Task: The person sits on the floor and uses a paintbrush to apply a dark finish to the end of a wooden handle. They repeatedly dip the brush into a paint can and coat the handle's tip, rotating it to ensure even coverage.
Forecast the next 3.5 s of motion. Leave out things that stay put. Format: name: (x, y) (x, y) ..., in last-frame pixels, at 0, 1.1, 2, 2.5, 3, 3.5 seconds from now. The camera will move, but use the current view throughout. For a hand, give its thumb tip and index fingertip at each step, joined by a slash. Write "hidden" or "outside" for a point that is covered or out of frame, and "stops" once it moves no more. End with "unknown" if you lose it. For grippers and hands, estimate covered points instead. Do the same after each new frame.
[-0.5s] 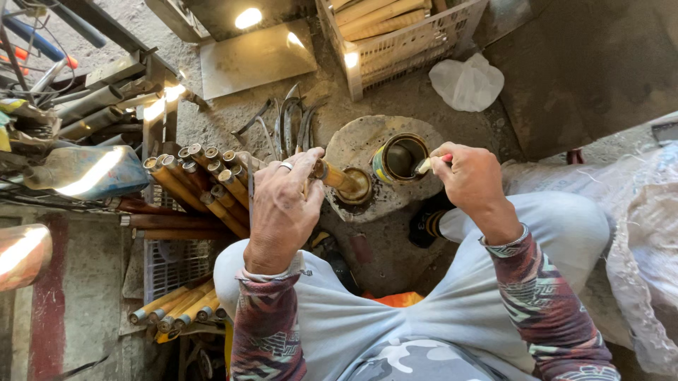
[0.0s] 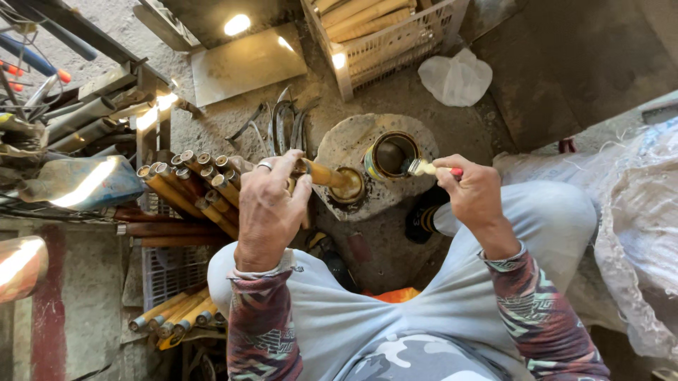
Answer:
wooden handle with metal ferrule: (324, 176) (298, 174) (306, 174) (318, 177) (320, 175) (333, 180)
paintbrush with red-tipped handle: (427, 168) (367, 185) (376, 193) (380, 195) (368, 188) (380, 192)
left hand: (307, 177)/(298, 153) (275, 173)/(262, 158) (277, 175)/(267, 158) (290, 182)/(275, 153) (291, 186)/(286, 157) (290, 183)/(290, 155)
right hand: (439, 168)/(435, 162) (406, 196)/(394, 188) (391, 200)/(385, 195) (390, 194)/(383, 188) (401, 191)/(390, 184) (387, 194)/(383, 187)

